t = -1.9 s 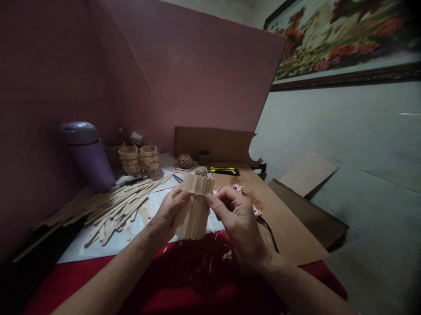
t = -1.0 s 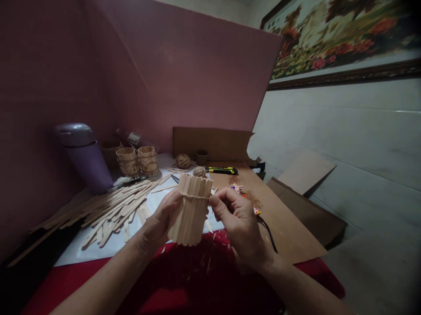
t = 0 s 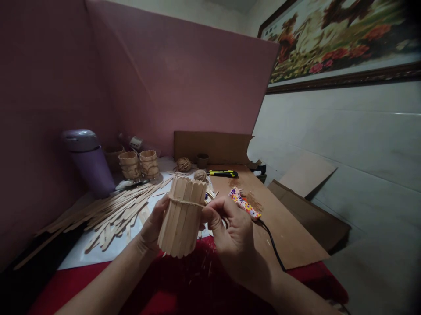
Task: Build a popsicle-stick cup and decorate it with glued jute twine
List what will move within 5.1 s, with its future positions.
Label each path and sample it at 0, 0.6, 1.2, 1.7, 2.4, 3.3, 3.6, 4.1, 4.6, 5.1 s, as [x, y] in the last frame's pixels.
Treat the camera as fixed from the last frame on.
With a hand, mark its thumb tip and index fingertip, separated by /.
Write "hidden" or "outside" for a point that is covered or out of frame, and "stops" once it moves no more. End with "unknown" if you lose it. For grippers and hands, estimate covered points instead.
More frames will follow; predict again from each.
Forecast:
popsicle-stick cup: [183, 217] [181, 218] [197, 207] [191, 199] [194, 210] [195, 208] [192, 203] stops
piece of jute twine: [187, 203] [185, 203] [199, 199] [193, 200] [196, 200] [197, 200] [187, 210] [182, 211] [190, 213] [192, 206]
left hand: [169, 194]/[198, 204] [167, 196]/[194, 205] [183, 193]/[195, 184] [201, 207]/[195, 192] [194, 199]/[200, 195] [196, 204]/[199, 190] [185, 197]/[194, 200] [182, 199]/[197, 195] [185, 201]/[196, 189] [190, 200]/[195, 192]
right hand: [206, 210]/[206, 221] [203, 206]/[204, 218] [216, 197]/[215, 205] [204, 202]/[201, 203] [209, 201]/[205, 206] [208, 202]/[206, 205] [194, 225]/[193, 221] [189, 267]/[186, 241] [246, 211]/[241, 203] [240, 220]/[241, 223]

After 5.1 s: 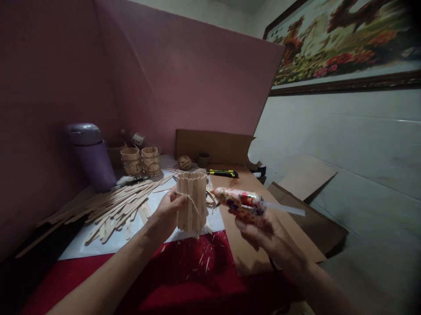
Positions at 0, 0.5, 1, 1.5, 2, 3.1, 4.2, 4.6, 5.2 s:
floral hot glue gun: [239, 203] [224, 209] [224, 208] [225, 208] [229, 208] [233, 203] stops
piece of jute twine: [193, 203] [193, 199] [193, 198] [192, 197] [192, 196] [188, 193] [186, 190] stops
left hand: [191, 196]/[196, 190] [193, 196]/[196, 189] [192, 196]/[196, 189] [191, 194]/[197, 189] [191, 194]/[197, 188] [179, 188]/[196, 188] [172, 185]/[197, 190] stops
right hand: [239, 218]/[240, 221] [221, 229]/[223, 248] [219, 228]/[219, 237] [219, 228]/[225, 240] [221, 225]/[233, 239] [225, 221]/[235, 240] [224, 221]/[224, 237] [224, 219]/[220, 233] [224, 218]/[218, 230]

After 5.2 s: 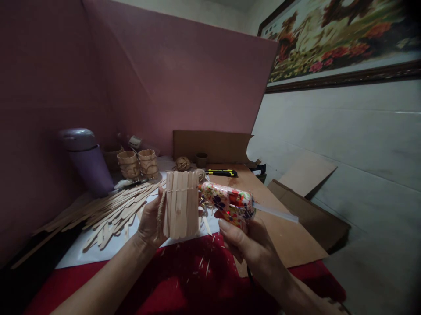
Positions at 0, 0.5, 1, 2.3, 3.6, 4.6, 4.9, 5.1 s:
popsicle-stick cup: [182, 205] [182, 204] [181, 203] [178, 198] [194, 214] stops
floral hot glue gun: [229, 202] [229, 202] [228, 201] [244, 190] [235, 198] stops
piece of jute twine: [181, 190] [181, 190] [180, 189] hidden [195, 206] stops
left hand: [165, 188]/[188, 188] [164, 187]/[188, 187] [165, 186]/[190, 188] [169, 184]/[190, 182] [198, 209]/[193, 184] [193, 207]/[196, 186] [192, 208]/[196, 187] [189, 208]/[196, 186]
right hand: [221, 220]/[216, 232] [220, 220]/[221, 239] [220, 220]/[219, 235] [239, 198]/[239, 199] [204, 206]/[207, 221] [209, 204]/[212, 222] stops

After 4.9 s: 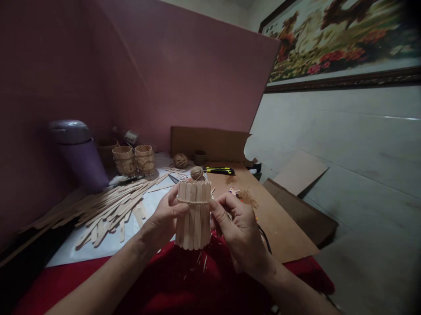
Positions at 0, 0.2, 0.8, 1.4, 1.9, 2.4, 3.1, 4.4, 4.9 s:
popsicle-stick cup: [193, 214] [194, 215] [193, 214] [192, 206] [194, 209] [188, 208] [190, 210] stops
left hand: [192, 205]/[196, 184] [189, 205]/[195, 183] [185, 201]/[194, 182] [200, 210]/[193, 186] [198, 213]/[195, 186] [189, 198]/[195, 192] [193, 204]/[194, 189] [197, 198]/[199, 193] [198, 199]/[197, 196]
right hand: [210, 202]/[212, 218] [210, 200]/[213, 217] [212, 200]/[211, 216] [206, 203]/[204, 211] [206, 206]/[205, 216] [197, 214]/[203, 204] [203, 207]/[202, 212] [205, 205]/[202, 209] [203, 203]/[202, 209]

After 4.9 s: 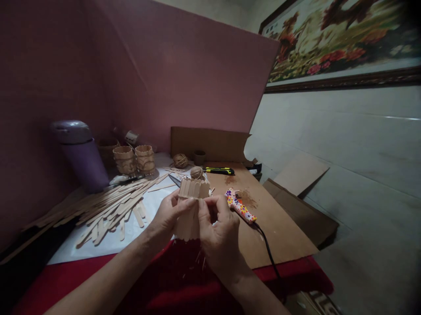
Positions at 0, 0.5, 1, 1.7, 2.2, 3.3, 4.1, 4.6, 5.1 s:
popsicle-stick cup: [191, 208] [190, 209] [190, 209] [183, 187] [188, 196] [189, 200] [184, 199] [186, 200] [187, 201]
piece of jute twine: [194, 198] [194, 198] [193, 198] [183, 196] [186, 199] [192, 191] [184, 188] [187, 197] [188, 197]
left hand: [197, 198]/[196, 195] [193, 195]/[193, 202] [194, 199]/[196, 192] [188, 199]/[181, 174] [192, 205]/[187, 180] [187, 191]/[189, 182] [173, 190]/[183, 181] [179, 201]/[185, 185] [183, 203]/[186, 185]
right hand: [202, 202]/[201, 208] [198, 209]/[201, 203] [202, 205]/[200, 208] [177, 206]/[190, 178] [183, 215]/[192, 190] [184, 209]/[185, 187] [180, 215]/[198, 179] [184, 204]/[193, 181] [184, 206]/[192, 186]

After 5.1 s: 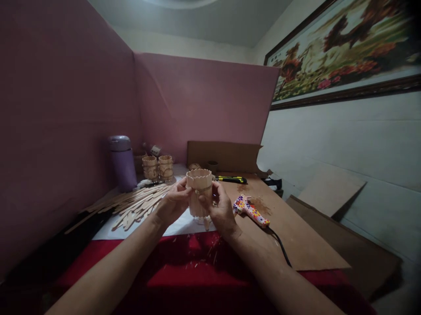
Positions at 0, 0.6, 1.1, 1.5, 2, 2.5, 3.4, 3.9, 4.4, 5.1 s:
popsicle-stick cup: [199, 192] [200, 192] [203, 190] [203, 189] [199, 193] [198, 194] [191, 186] [210, 201] [169, 172] [193, 189]
piece of jute twine: [201, 189] [202, 190] [204, 183] [204, 187] [200, 188] [200, 187] [193, 184] [182, 175] [170, 164] [195, 180]
left hand: [196, 190]/[199, 179] [200, 190]/[202, 178] [204, 194]/[208, 184] [211, 203]/[204, 184] [204, 192]/[205, 184] [205, 193]/[206, 185] [200, 194]/[192, 180] [205, 214]/[211, 189] [182, 172]/[170, 166] [197, 185]/[200, 182]
right hand: [197, 196]/[205, 183] [196, 197]/[205, 183] [210, 187]/[203, 182] [204, 191]/[203, 184] [208, 188]/[203, 184] [212, 183]/[214, 188] [214, 187]/[215, 192] [244, 168]/[245, 170] [252, 166]/[253, 171] [211, 186]/[207, 181]

